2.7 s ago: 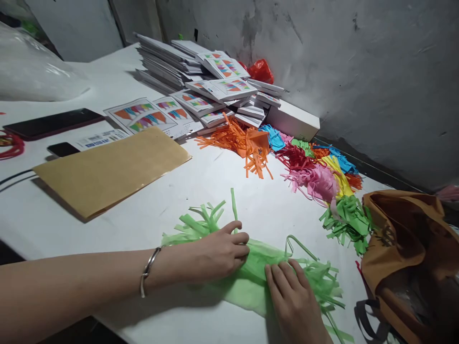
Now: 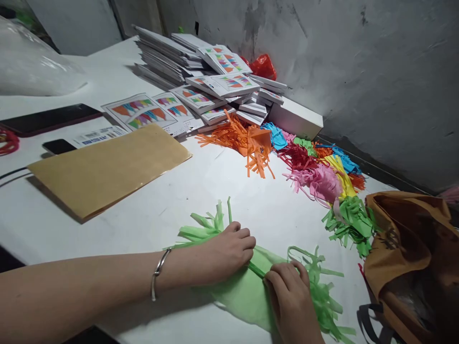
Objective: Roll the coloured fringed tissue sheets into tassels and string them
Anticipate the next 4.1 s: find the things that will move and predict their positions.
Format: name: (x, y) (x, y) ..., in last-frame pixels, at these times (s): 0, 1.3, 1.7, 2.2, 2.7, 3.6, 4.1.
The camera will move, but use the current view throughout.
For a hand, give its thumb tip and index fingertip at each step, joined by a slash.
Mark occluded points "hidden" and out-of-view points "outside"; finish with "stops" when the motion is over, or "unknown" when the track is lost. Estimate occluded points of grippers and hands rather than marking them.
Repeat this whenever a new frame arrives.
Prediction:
light green fringed tissue sheet: (257, 269) (261, 270) (264, 270) (319, 255) outside outside outside
light green fringed tissue sheet: (245, 301) (245, 301) (245, 301) (279, 282) (279, 250) (272, 256) (272, 256)
left hand: (247, 259)/(242, 264) (254, 260)/(248, 264) (258, 263)/(248, 269) (260, 294)/(267, 282) (271, 267)/(276, 273) outside outside
right hand: (274, 278)/(263, 282) (274, 271)/(269, 281) (271, 275)/(262, 279) (348, 268)/(347, 266) outside outside outside

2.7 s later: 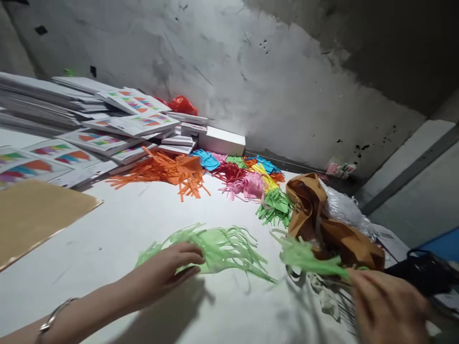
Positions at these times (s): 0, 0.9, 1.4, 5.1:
light green fringed tissue sheet: (326, 266) (270, 320) (275, 324) outside
light green fringed tissue sheet: (208, 250) (199, 258) stops
left hand: (200, 266)/(208, 270) (327, 310)/(304, 317) (319, 312)/(299, 314) (216, 332)/(226, 328)
right hand: (354, 280)/(351, 273) (310, 306)/(314, 296) (317, 300)/(313, 295) unknown

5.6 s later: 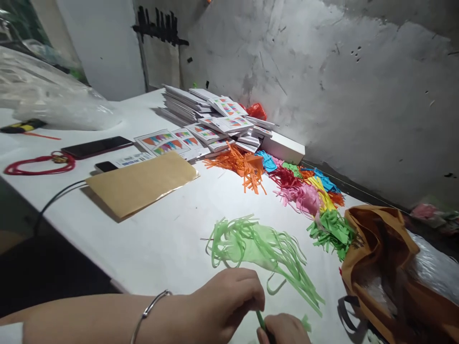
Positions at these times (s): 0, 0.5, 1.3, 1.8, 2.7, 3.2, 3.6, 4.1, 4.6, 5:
light green fringed tissue sheet: (263, 325) (214, 204) (201, 196) stops
light green fringed tissue sheet: (258, 246) (258, 246) (255, 236) (263, 257) (264, 263) (275, 252) (264, 266) (257, 268) (260, 268) (256, 272)
left hand: (252, 308)/(258, 319) (193, 169)/(197, 168) (235, 241)/(237, 236) (225, 211)/(227, 210) (314, 248)/(316, 253) (299, 292)/(311, 277) (218, 223)/(223, 221) (256, 258)/(256, 260) (249, 285)/(261, 268) (240, 277)/(237, 287)

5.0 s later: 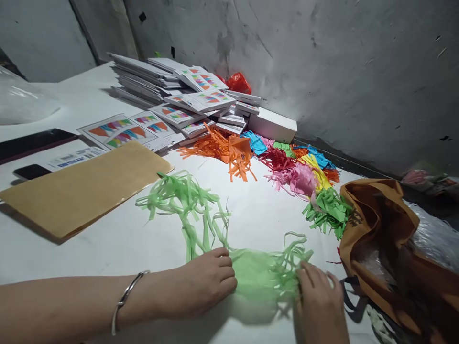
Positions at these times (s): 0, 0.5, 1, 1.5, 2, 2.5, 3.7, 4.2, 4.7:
left hand: (228, 285)/(224, 298) (231, 287)/(228, 302) (233, 295)/(223, 308) (230, 273)/(219, 284) (234, 257)/(227, 261) (234, 275)/(229, 283) (232, 275)/(229, 277) (230, 268)/(229, 276) (233, 269)/(228, 278)
right hand: (307, 287)/(298, 274) (268, 292)/(260, 269) (331, 310)/(329, 280) (262, 283)/(260, 294) (262, 267)/(260, 271) (254, 282)/(253, 274) (266, 282)/(256, 288) (266, 282)/(260, 294) (266, 280)/(262, 294)

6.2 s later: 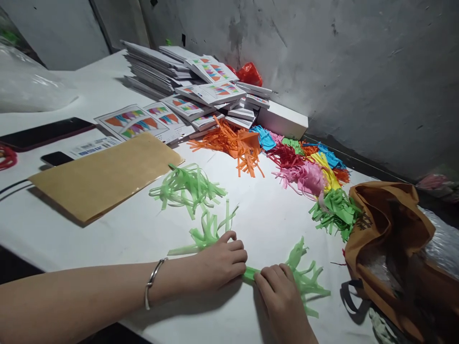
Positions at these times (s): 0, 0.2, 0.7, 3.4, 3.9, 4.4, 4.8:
light green fringed tissue sheet: (250, 274) (253, 276) (256, 274) (267, 290) (324, 297) (317, 293) (325, 316)
left hand: (242, 270)/(237, 275) (242, 265)/(236, 272) (243, 266)/(238, 274) (274, 268)/(264, 272) (383, 261)/(371, 258) (385, 256)/(379, 251) (338, 261)/(324, 251)
right hand: (265, 280)/(255, 284) (269, 278)/(265, 288) (270, 273)/(266, 276) (280, 274)/(267, 282) (370, 327)/(336, 299) (369, 333)/(338, 305) (357, 302)/(337, 294)

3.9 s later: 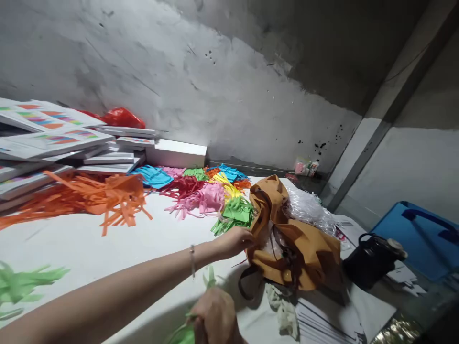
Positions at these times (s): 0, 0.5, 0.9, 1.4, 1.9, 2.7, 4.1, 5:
light green fringed tissue sheet: (188, 327) (176, 331) outside outside outside outside outside outside
stack of green fringed tissue: (235, 214) (235, 214) (235, 214) (235, 214) (235, 214) (235, 214) hidden (226, 222)
stack of pink fringed tissue: (203, 199) (203, 199) (203, 199) (203, 199) (203, 199) (203, 199) (203, 199) (187, 198)
left hand: (257, 245)/(253, 247) (270, 238)/(269, 236) (193, 275)/(197, 272) outside outside outside (180, 235)/(187, 232) (185, 217)/(190, 212)
right hand: (202, 325)/(190, 320) (195, 333)/(184, 326) (205, 306)/(195, 312) outside outside outside unknown

